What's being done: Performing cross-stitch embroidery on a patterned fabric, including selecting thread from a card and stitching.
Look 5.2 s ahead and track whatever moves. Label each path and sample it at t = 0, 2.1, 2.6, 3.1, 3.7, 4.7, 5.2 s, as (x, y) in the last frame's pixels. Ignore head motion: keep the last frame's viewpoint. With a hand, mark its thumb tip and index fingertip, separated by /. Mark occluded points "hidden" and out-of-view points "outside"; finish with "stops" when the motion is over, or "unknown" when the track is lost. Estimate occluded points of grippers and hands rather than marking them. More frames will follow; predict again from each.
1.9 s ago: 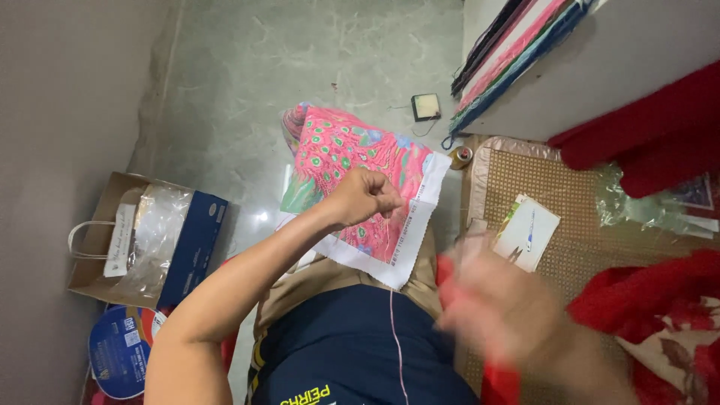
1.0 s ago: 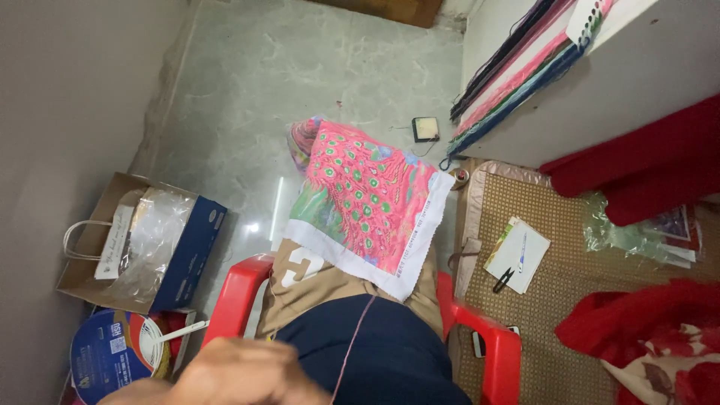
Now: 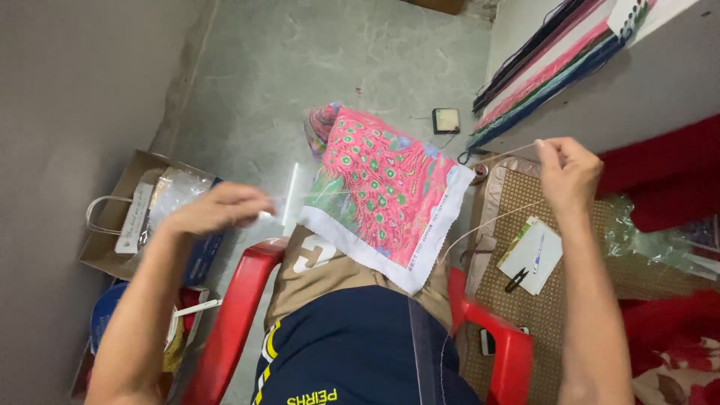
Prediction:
pink embroidery thread: (495, 158) (339, 331) (353, 326) (397, 326) (456, 251) (499, 183) (534, 136)
left hand: (265, 210)/(271, 221) (307, 372)/(273, 383) (348, 376)/(314, 378) (373, 337)/(351, 349) (268, 210)/(268, 215) (493, 170)/(475, 159) (445, 154)/(432, 146)

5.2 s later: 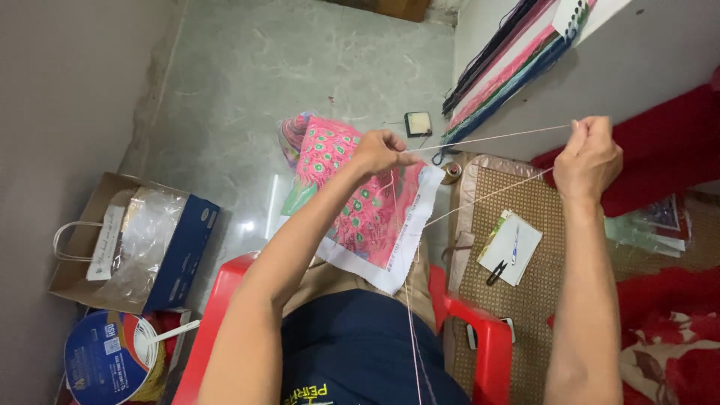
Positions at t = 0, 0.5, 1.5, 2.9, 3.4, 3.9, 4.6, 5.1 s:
pink embroidery thread: (495, 137) (466, 135) (583, 118) hidden (389, 300) (289, 312) (315, 305) (323, 298)
left hand: (414, 160)/(401, 154) (388, 139)/(384, 144) (526, 95)/(523, 99) unknown
right hand: (580, 122)/(577, 129) (539, 134)/(545, 145) (646, 135)/(645, 134) (581, 324)/(588, 335) (548, 286)/(544, 295) (472, 278)/(484, 284) (464, 279)/(464, 278) (467, 269)/(464, 266)

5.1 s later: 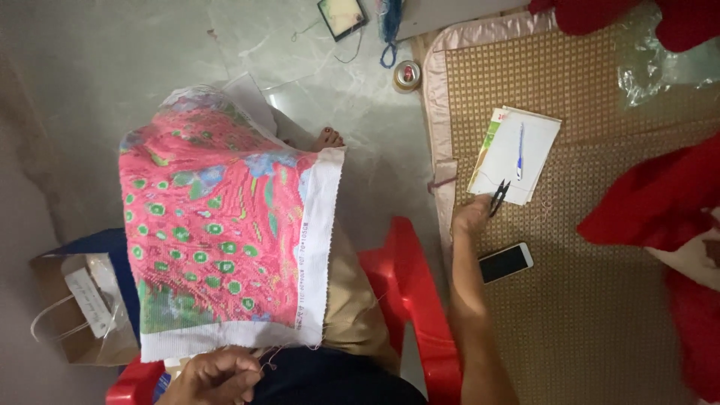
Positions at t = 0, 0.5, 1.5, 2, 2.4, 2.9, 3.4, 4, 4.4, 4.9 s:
pink embroidery thread: (270, 359) (243, 376) (257, 239) (248, 252) (253, 299) (252, 302) (244, 307) (216, 325) (239, 326) (168, 316)
small sewing needle: hidden hidden (271, 231) (272, 244) (251, 291) (222, 323) (218, 326) (202, 340) (247, 313) (231, 328)
left hand: (254, 379)/(257, 380) (206, 391)/(216, 387) (232, 236)/(239, 243) (240, 253)/(241, 254) (253, 306)/(253, 306) (251, 309)/(252, 312) (243, 314)/(243, 323) (231, 320)/(233, 329) (223, 333)/(228, 329) (102, 300)/(96, 298)
right hand: (474, 199)/(470, 195) (513, 215)/(514, 208) (274, 231)/(276, 228) (268, 246)/(274, 240) (254, 286)/(262, 279) (217, 326)/(230, 323) (223, 335)/(228, 327) (208, 344)/(210, 345) (245, 304)/(258, 301) (243, 329)/(246, 323)

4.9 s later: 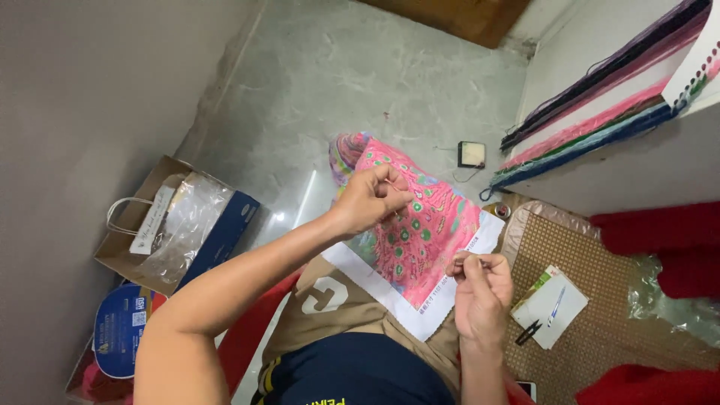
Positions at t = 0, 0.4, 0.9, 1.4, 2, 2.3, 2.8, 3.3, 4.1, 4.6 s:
pink embroidery thread: (433, 231) (427, 262) (423, 261) (422, 270) (424, 273) (426, 272) (425, 273) (427, 273) (432, 267) (424, 255)
small sewing needle: (459, 260) (443, 267) (428, 268) (427, 269) (427, 267) (430, 267) (430, 268) (432, 267) (438, 267) (430, 265)
left hand: (409, 199)/(403, 197) (407, 252)/(430, 229) (413, 277)/(432, 244) (418, 291)/(438, 244) (420, 296)/(438, 241) (423, 294)/(439, 240) (424, 297)/(442, 243) (418, 296)/(437, 248) (392, 273)/(420, 269) (425, 276)/(431, 246)
right hand: (472, 263)/(478, 259) (454, 268)/(460, 265) (439, 273)/(442, 269) (434, 274)/(440, 269) (437, 274)/(442, 271) (440, 274)/(446, 271) (439, 274)/(445, 272) (443, 274)/(450, 271) (449, 274)/(456, 271) (439, 274)/(446, 273)

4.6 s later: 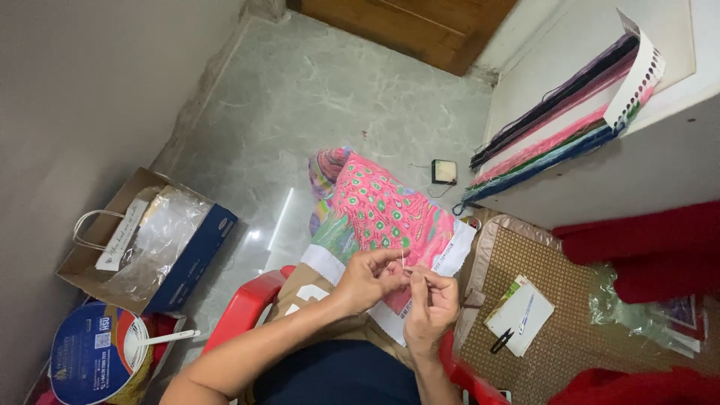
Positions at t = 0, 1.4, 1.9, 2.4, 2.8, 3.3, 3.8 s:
pink embroidery thread: (403, 262) (512, 356) (536, 390) (465, 287) (444, 309) hidden hidden
left hand: (404, 282)/(409, 254) (427, 270)/(428, 264) (433, 274)/(436, 269) (408, 241)/(418, 240) (348, 172)/(351, 171) unknown

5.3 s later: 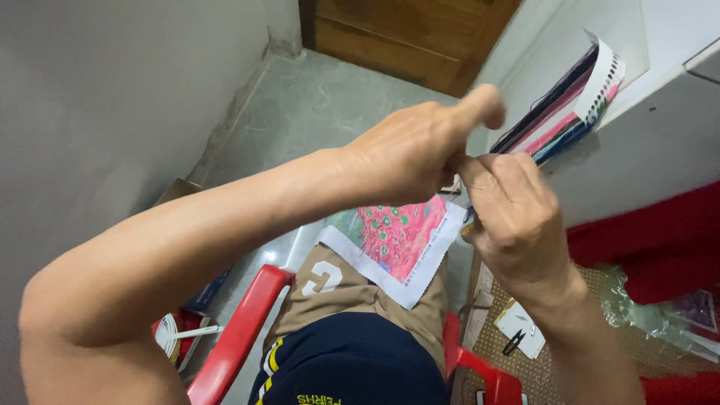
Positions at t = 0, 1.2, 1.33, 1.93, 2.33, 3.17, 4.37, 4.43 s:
pink embroidery thread: hidden hidden hidden (422, 194) (475, 214) (585, 254) (518, 243) (513, 244)
left hand: (453, 168)/(488, 121) (426, 189)/(425, 188) (423, 195)/(422, 193) (408, 206)/(410, 205) (420, 203)/(421, 201) (272, 205)/(270, 211) (504, 243)/(511, 244) (500, 246)/(506, 249)
right hand: (473, 183)/(457, 154) (435, 171)/(441, 170) (435, 174)/(441, 171) (438, 170)/(441, 171) (429, 187)/(432, 188) outside/(711, 278) (537, 239)/(539, 235) (545, 238)/(545, 235)

